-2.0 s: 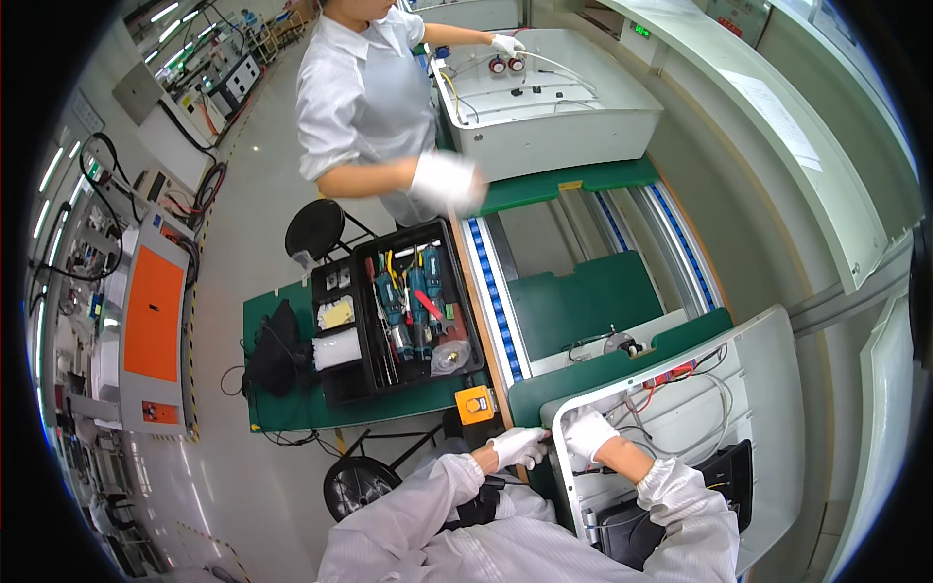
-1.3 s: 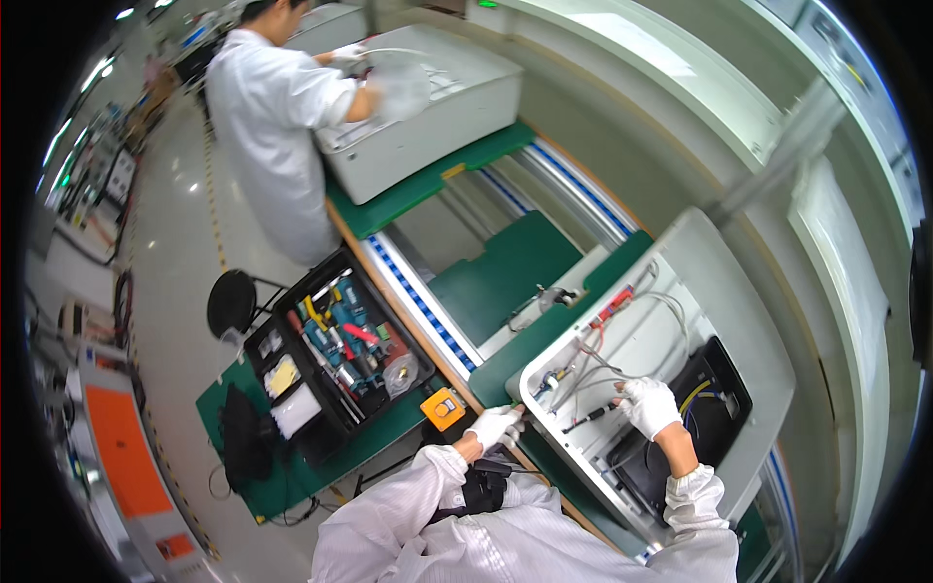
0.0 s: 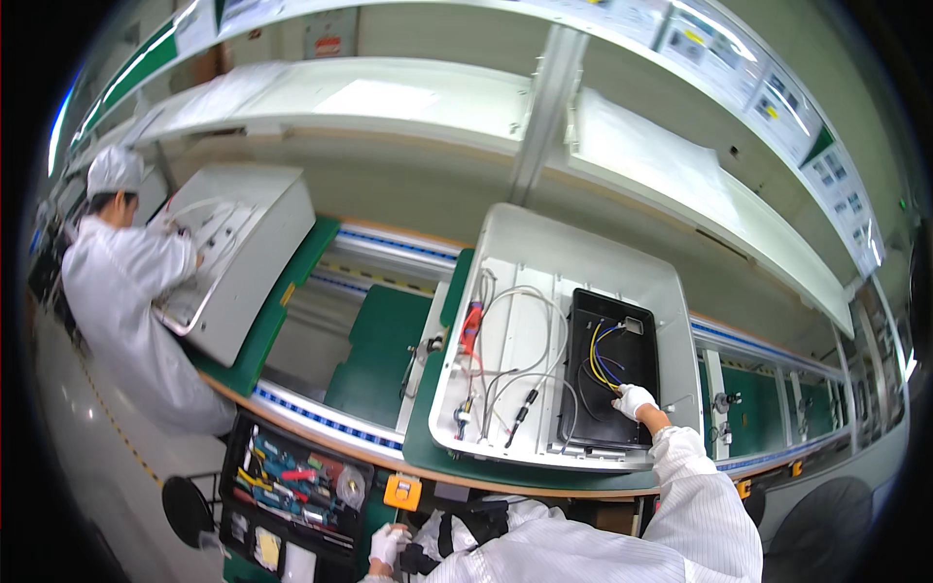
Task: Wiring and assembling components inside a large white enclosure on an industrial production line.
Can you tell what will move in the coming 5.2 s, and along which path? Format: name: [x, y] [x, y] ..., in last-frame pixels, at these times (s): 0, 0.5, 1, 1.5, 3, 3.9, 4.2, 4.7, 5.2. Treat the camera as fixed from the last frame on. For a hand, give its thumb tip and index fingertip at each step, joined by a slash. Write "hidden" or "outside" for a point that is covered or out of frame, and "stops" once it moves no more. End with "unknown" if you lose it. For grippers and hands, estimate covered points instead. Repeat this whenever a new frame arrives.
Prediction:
small silver metal filter box: [633, 326] [633, 326] [633, 326] [633, 326] [608, 384] [499, 446] [494, 443] [500, 456] [497, 462]
left hand: [400, 529]/[405, 528] [414, 418]/[398, 399] [415, 410]/[405, 404] [420, 410]/[417, 405] [436, 410]/[431, 404] stops
right hand: [613, 404]/[618, 394] [595, 393]/[603, 388] [593, 384]/[596, 390] [592, 386]/[599, 387] [598, 399]/[604, 379] [507, 461]/[496, 437] [503, 455]/[487, 435] [513, 458]/[491, 445] [513, 466]/[491, 442]

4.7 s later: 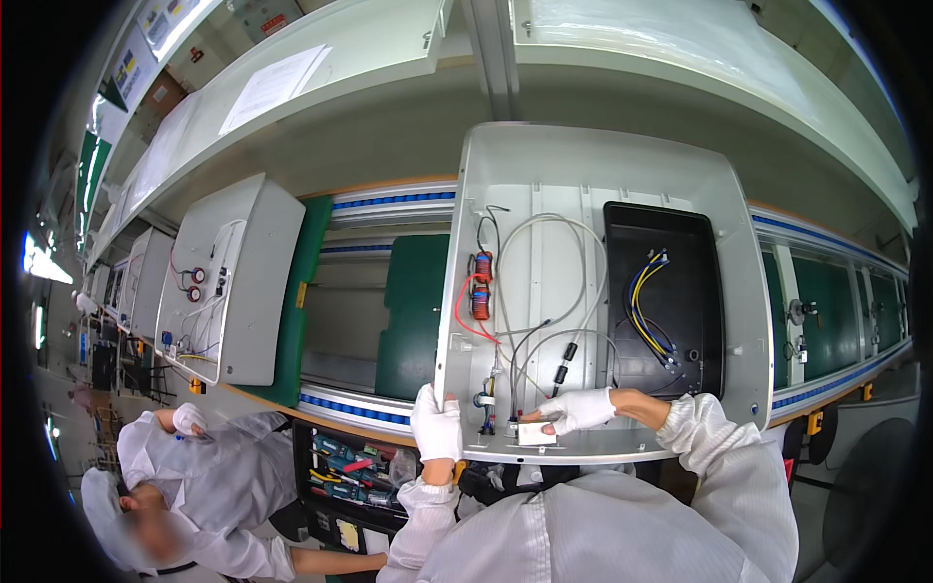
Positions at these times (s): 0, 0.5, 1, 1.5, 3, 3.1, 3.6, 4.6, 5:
left hand: [449, 399]/[445, 394] [446, 399]/[442, 392] [433, 397]/[423, 386] [431, 397]/[413, 383] [467, 380]/[456, 367] [470, 378]/[458, 364] [472, 376]/[459, 361] [441, 393]/[437, 389] [438, 395]/[437, 389]
right hand: [546, 439]/[524, 420] [546, 449]/[522, 421] [619, 375]/[617, 368] [698, 378]/[695, 378] [693, 372]/[695, 368] unknown

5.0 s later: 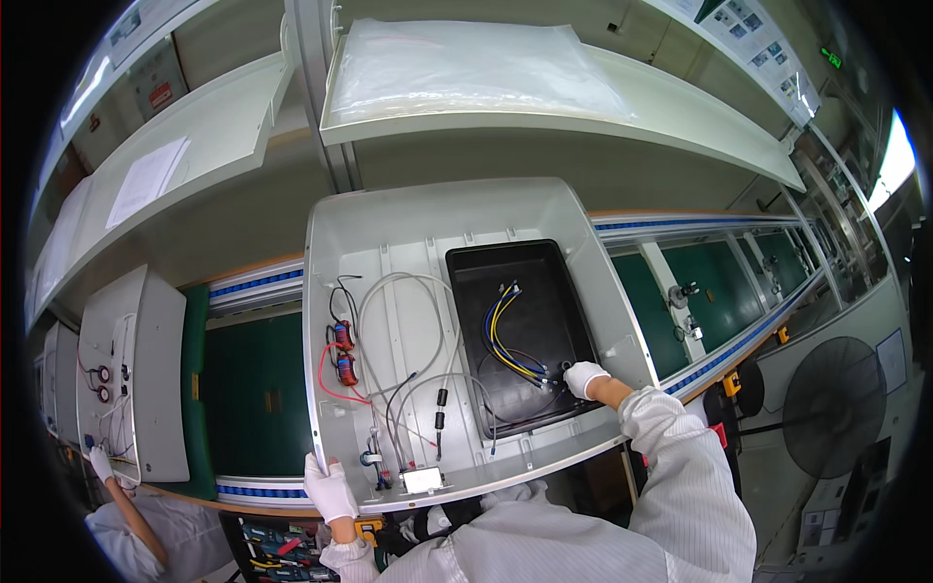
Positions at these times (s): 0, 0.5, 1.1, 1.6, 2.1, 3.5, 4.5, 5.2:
left hand: [330, 462]/[328, 456] [337, 462]/[332, 457] stops
right hand: [573, 384]/[574, 383] [572, 383]/[576, 379] [570, 379]/[572, 377] [508, 397]/[506, 395] [434, 470]/[437, 462] [426, 480]/[427, 484] [423, 476]/[422, 476] [407, 473]/[403, 470]

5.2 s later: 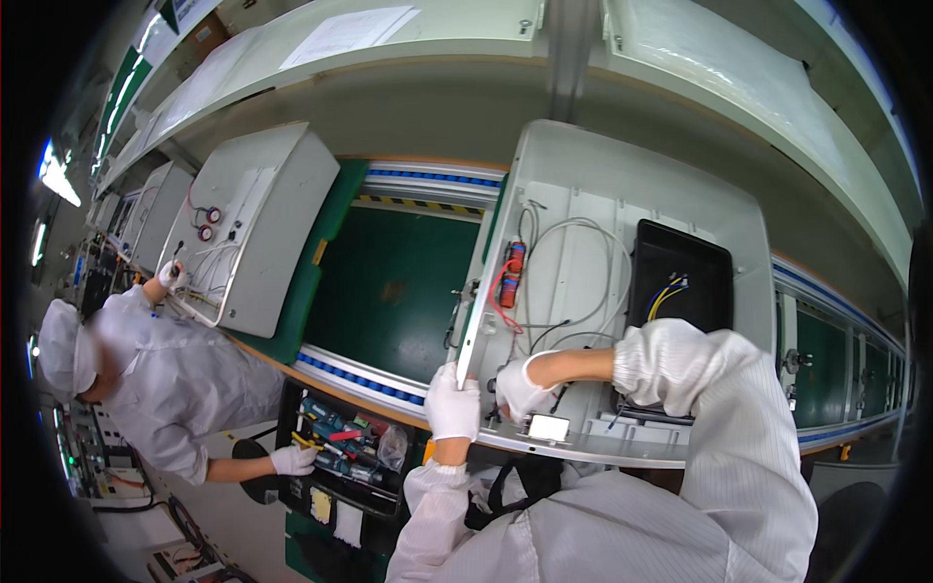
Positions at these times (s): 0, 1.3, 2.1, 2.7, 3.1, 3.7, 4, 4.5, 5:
right hand: [525, 415]/[519, 410] [670, 397]/[674, 401] [627, 382]/[633, 381] [534, 425]/[531, 427] [534, 427]/[530, 432] [529, 426]/[526, 429] [527, 426]/[525, 431] [526, 426]/[523, 429] [523, 424]/[522, 420]

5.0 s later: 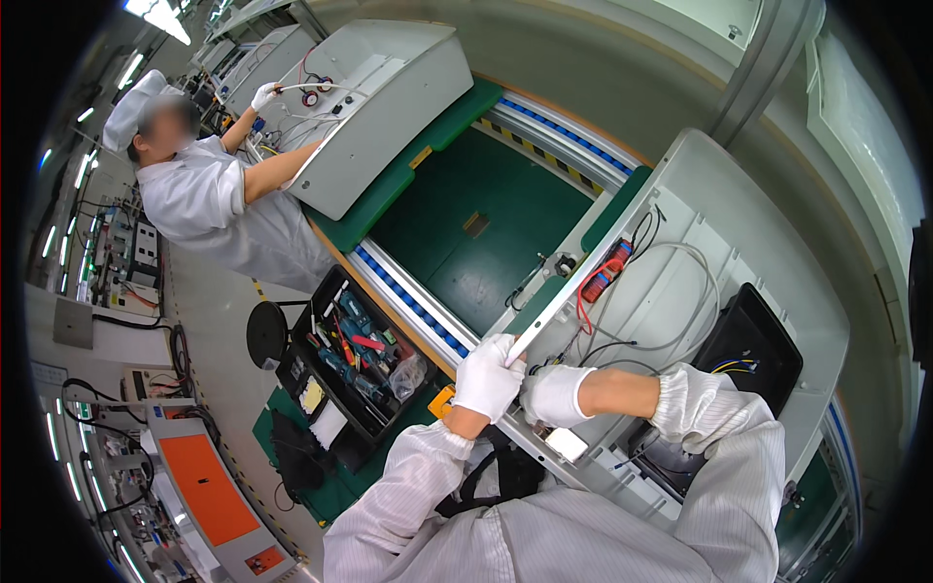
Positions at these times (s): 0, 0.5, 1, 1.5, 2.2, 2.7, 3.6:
left hand: [521, 356]/[518, 348] [522, 355]/[517, 349] [520, 353]/[519, 344] [520, 352]/[520, 342] [515, 354]/[512, 345] [502, 348]/[503, 342] [502, 346]/[502, 343]
right hand: [544, 422]/[544, 417] [547, 421]/[551, 414] [544, 419]/[547, 415] [544, 419]/[548, 412] [682, 420]/[677, 411] [708, 470]/[705, 464] [714, 461]/[718, 457]

